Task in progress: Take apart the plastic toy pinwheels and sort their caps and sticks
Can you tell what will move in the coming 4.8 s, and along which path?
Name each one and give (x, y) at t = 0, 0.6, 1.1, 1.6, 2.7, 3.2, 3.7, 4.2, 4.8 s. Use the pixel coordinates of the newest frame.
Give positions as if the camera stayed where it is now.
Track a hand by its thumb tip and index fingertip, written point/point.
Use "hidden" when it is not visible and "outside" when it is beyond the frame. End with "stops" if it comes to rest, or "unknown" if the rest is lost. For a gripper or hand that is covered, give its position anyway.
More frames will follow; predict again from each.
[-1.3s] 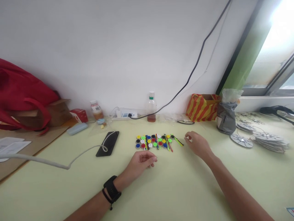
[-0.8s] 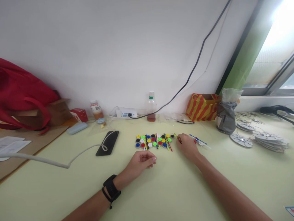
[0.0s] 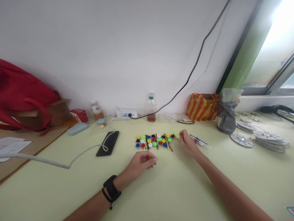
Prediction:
green plastic stick: (175, 140) (173, 143) (171, 140) (175, 137) (149, 152) (149, 156) (153, 159) (155, 165) (154, 161)
green round cap: (170, 140) (170, 140) (169, 140) (173, 136) (154, 152) (153, 154) (154, 157) (156, 158) (154, 155)
left hand: (158, 159)/(156, 163) (159, 160)/(157, 163) (159, 160)/(157, 163) (157, 158)/(156, 160) (156, 157)/(155, 149) (155, 158)/(155, 153) (155, 161)/(153, 160) (155, 162)/(155, 156) (153, 158)/(152, 152)
right hand: (180, 137)/(179, 137) (173, 147)/(174, 150) (172, 143)/(169, 141) (175, 140)/(174, 140) (160, 154)/(158, 152) (160, 157)/(157, 155) (160, 156)/(158, 154) (162, 151)/(160, 141) (162, 155)/(170, 172)

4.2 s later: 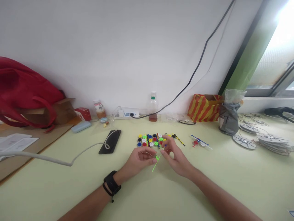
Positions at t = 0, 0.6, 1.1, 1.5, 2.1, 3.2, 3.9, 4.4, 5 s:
green plastic stick: (156, 163) (155, 160) (155, 155) (155, 156) (155, 158) (155, 154) (155, 153) (158, 151) (177, 142)
green round cap: (158, 157) (155, 154) (155, 154) (155, 153) (155, 154) (156, 153) (155, 152) (158, 153) hidden
left hand: (156, 160)/(156, 155) (155, 157)/(153, 151) (155, 158)/(153, 153) (154, 155)/(153, 150) (154, 155)/(153, 150) (153, 155)/(153, 150) (153, 154)/(152, 149) (157, 157)/(155, 151) (156, 155)/(155, 155)
right hand: (163, 151)/(161, 140) (163, 154)/(171, 171) (159, 158)/(157, 155) (164, 156)/(159, 146) (160, 158)/(161, 156) (159, 157)/(157, 154) (159, 157)/(161, 157) (160, 153)/(160, 154) (190, 140)/(188, 142)

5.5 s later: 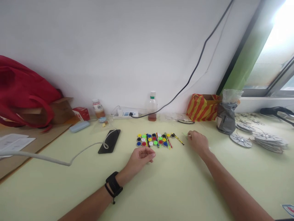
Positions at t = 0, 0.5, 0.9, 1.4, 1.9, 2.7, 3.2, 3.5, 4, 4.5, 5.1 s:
yellow plastic stick: (180, 140) (180, 140) (180, 140) (180, 140) (180, 140) (183, 137) (176, 145) (179, 141) (178, 137) (174, 141) (185, 153)
yellow round cap: (169, 135) (169, 135) (169, 135) (169, 135) (169, 135) (169, 135) (169, 135) (169, 135) (169, 135) (169, 135) (177, 151)
left hand: (156, 155)/(154, 155) (157, 156)/(155, 157) (157, 156)/(155, 157) (157, 156)/(155, 157) (158, 157)/(156, 158) (158, 157)/(156, 158) (157, 158)/(156, 159) (157, 158)/(156, 159) (157, 158)/(156, 159) (157, 158)/(156, 159) (158, 162)/(158, 162)
right hand: (191, 138)/(189, 139) (190, 139)/(190, 140) (190, 136)/(192, 138) (191, 135)/(192, 135) (189, 137)/(190, 137) (184, 138)/(185, 141) (180, 147)/(183, 149) (182, 144)/(185, 147) (182, 142)/(184, 145) (180, 145)/(181, 146) (197, 158)/(198, 158)

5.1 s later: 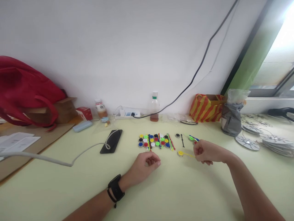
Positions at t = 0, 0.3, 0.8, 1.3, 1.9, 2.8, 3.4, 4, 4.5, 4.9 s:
yellow plastic stick: (188, 155) (176, 165) (168, 172) (161, 153) (154, 154) (158, 159) (156, 158) (160, 160) stops
yellow round cap: (181, 153) (167, 163) (158, 164) (156, 151) (157, 153) (158, 158) (157, 154) (160, 157) stops
left hand: (161, 163)/(160, 164) (163, 174)/(166, 159) (161, 167)/(161, 166) (159, 160)/(157, 149) (159, 157)/(160, 152) (159, 158)/(158, 159) (156, 155)/(155, 149) (159, 161)/(157, 155) (157, 155)/(156, 151) (158, 156)/(156, 152)
right hand: (201, 161)/(202, 160) (192, 170)/(190, 170) (177, 178)/(161, 175) (164, 157)/(161, 157) (160, 158)/(158, 153) (161, 159)/(161, 159) (165, 158)/(162, 149) (160, 161)/(162, 161) (165, 159)/(160, 149) (163, 160)/(171, 167)

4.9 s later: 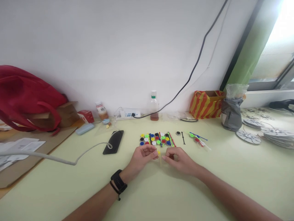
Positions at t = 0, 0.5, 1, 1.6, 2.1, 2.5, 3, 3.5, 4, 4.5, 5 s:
yellow plastic stick: (160, 158) (161, 156) (160, 158) (160, 155) (160, 159) (159, 155) (174, 140) hidden hidden hidden hidden
yellow round cap: (159, 153) (159, 153) (159, 153) (160, 154) (159, 153) (159, 153) (174, 140) hidden hidden hidden hidden
left hand: (158, 153)/(157, 150) (159, 154)/(158, 151) (158, 153)/(157, 150) (159, 154)/(158, 151) (158, 154)/(157, 151) (159, 155)/(158, 152) (160, 153)/(160, 156) (161, 155)/(160, 159) stops
right hand: (163, 157)/(171, 164) (163, 158)/(162, 158) (163, 157)/(170, 167) (163, 157)/(162, 154) (163, 157)/(170, 163) (162, 158)/(161, 156) (175, 140)/(176, 142) (194, 144)/(194, 144) (187, 139)/(185, 141) (188, 140)/(184, 141) (184, 137)/(182, 137)

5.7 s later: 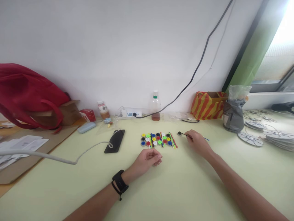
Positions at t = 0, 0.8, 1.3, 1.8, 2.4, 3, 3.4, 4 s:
black plastic stick: (186, 135) (189, 144) (167, 166) (168, 160) (171, 150) (163, 150) (158, 154) (165, 156)
black round cap: (180, 133) (185, 146) (169, 166) (168, 165) (159, 154) (160, 152) (160, 153) (162, 154)
left hand: (164, 156)/(161, 160) (164, 157)/(162, 161) (168, 172)/(171, 165) (168, 170)/(169, 167) (164, 159)/(162, 153) (163, 156)/(164, 151) (163, 156)/(163, 153) (161, 155)/(161, 151)
right hand: (189, 137)/(185, 138) (194, 143)/(197, 145) (175, 163)/(172, 166) (169, 159)/(166, 165) (169, 151)/(168, 155) (163, 154)/(163, 155) (164, 152)/(165, 151) (168, 149)/(165, 141)

